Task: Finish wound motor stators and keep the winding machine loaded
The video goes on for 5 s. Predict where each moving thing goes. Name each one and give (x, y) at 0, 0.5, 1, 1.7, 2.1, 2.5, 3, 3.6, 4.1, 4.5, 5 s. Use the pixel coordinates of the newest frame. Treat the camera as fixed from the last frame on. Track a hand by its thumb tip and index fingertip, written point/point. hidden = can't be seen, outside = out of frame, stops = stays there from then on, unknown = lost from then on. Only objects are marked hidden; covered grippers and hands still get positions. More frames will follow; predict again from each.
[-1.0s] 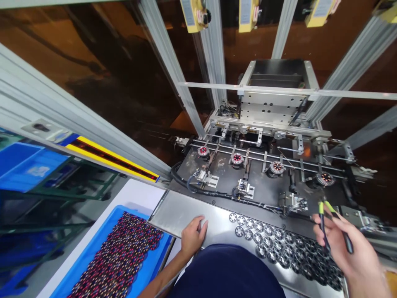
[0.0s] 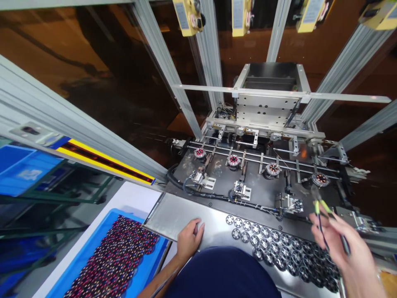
cutting pliers with green-black handles: (323, 214) (202, 223) (208, 222) stops
red copper-wound stator: (200, 152) (200, 152) (200, 152) (201, 151) (202, 151) (200, 151) (193, 147) (182, 185) (173, 215) stops
red copper-wound stator: (234, 161) (234, 161) (234, 161) (234, 157) (234, 158) (234, 158) (230, 152) (178, 219) stops
left hand: (203, 224)/(201, 221) (207, 233)/(208, 231) (201, 231)/(200, 228) (199, 155)/(200, 148) (201, 155)/(202, 149) (202, 150)/(203, 146) (195, 150)/(195, 143) (180, 222)/(179, 214) (205, 181)/(207, 173) (271, 169)/(275, 162) (273, 173)/(275, 167)
right hand: (329, 223)/(319, 211) (194, 235)/(199, 228) (209, 236)/(211, 229) (236, 161)/(234, 158) (235, 163)/(233, 159) (232, 162)/(233, 158) (229, 157)/(230, 157) (177, 227)/(177, 220) (304, 180)/(298, 173) (320, 177)/(325, 172) (319, 179)/(320, 176)

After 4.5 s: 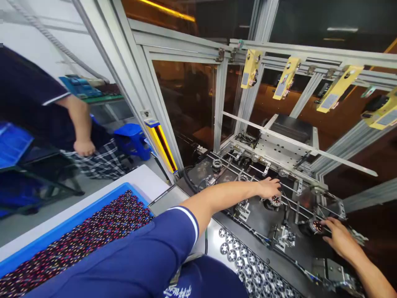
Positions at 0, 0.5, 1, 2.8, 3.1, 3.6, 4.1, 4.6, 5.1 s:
red copper-wound stator: (276, 199) (275, 201) (281, 201) (165, 219) (172, 215) stops
red copper-wound stator: (317, 225) (315, 226) (315, 227) hidden (182, 217) (182, 220) stops
bare grey stator core: hidden hidden hidden hidden hidden (224, 252) (205, 244) (188, 230) (192, 242)
left hand: (273, 199)/(278, 194) (273, 205)/(276, 200) (283, 209)/(281, 205) (169, 217)/(168, 211) (175, 215)/(175, 208) (168, 232)/(168, 218) (192, 243)/(198, 243) (179, 233)/(193, 224) (181, 251)/(198, 235)

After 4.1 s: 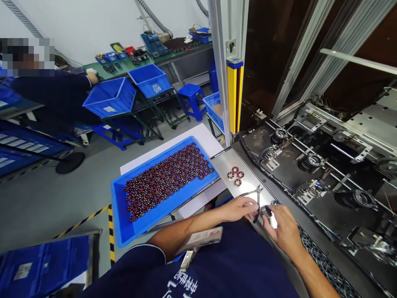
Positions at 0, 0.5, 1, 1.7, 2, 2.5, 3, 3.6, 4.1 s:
bare grey stator core: (267, 212) (264, 197) (267, 210) (281, 131) stops
left hand: (260, 208)/(260, 209) (258, 197)/(263, 191) (264, 216)/(274, 206) (241, 189)/(242, 168) (243, 186)/(243, 168) (245, 188)/(242, 167) (239, 187)/(231, 164) (272, 235)/(274, 229) (268, 237)/(270, 231)
right hand: (265, 217)/(264, 208) (266, 205)/(264, 194) (272, 214)/(262, 217) (279, 131)/(279, 130) (278, 134)/(278, 132) (276, 134)/(278, 132) (281, 140)/(279, 131) (297, 260)/(291, 250) (279, 244)/(276, 242)

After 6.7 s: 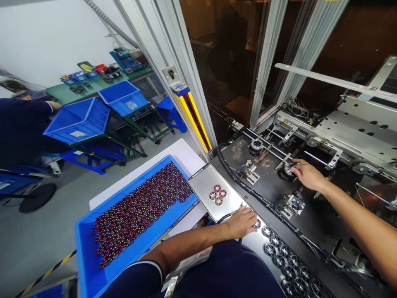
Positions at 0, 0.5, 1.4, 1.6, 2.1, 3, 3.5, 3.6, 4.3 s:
bare grey stator core: (256, 223) (246, 214) (262, 256) (271, 272) (292, 285) (337, 204) (337, 203) (337, 204) (342, 208)
bare grey stator core: hidden hidden hidden hidden hidden (265, 249) (261, 248) (262, 251) outside
left hand: (258, 234)/(254, 226) (246, 220)/(247, 210) (260, 276)/(260, 241) (269, 293)/(272, 263) outside/(291, 272) (257, 260)/(262, 251) (262, 264)/(259, 255) (263, 264)/(260, 255) outside/(270, 278)
right hand: (287, 169)/(288, 167) (286, 169)/(287, 167) (269, 270)/(265, 267) (284, 289)/(274, 282) outside/(297, 297) (336, 207)/(335, 204) (333, 207)/(333, 207) (334, 206)/(334, 206) outside

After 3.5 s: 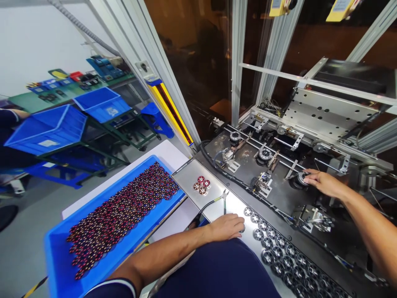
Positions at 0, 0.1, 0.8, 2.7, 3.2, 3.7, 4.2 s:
bare grey stator core: (242, 224) (242, 226) (236, 237) (359, 213) (361, 213) stops
left hand: (243, 239)/(240, 232) (244, 237)/(241, 231) (231, 263)/(232, 221) (207, 194)/(207, 184) (202, 185)/(199, 177) (192, 183)/(187, 177) (194, 184)/(190, 176)
right hand: (300, 180)/(301, 181) (300, 179)/(301, 181) (244, 243)/(235, 233) (356, 212)/(356, 206) (363, 218)/(362, 212) (365, 237)/(355, 215) (380, 231)/(361, 201)

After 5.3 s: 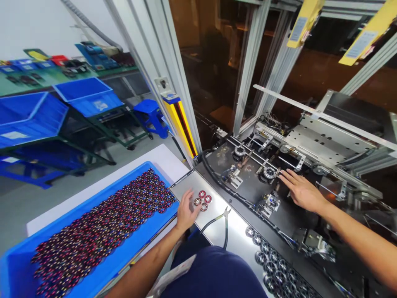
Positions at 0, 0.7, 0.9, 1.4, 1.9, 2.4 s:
left hand: (200, 203)/(195, 192) (201, 195)/(196, 187) (200, 193)/(195, 185) (200, 193)/(195, 186) (202, 196)/(196, 186) (204, 197)/(198, 187)
right hand: (295, 191)/(279, 176) (265, 166)/(254, 156) (247, 162)/(241, 152) (262, 165)/(255, 144) outside outside

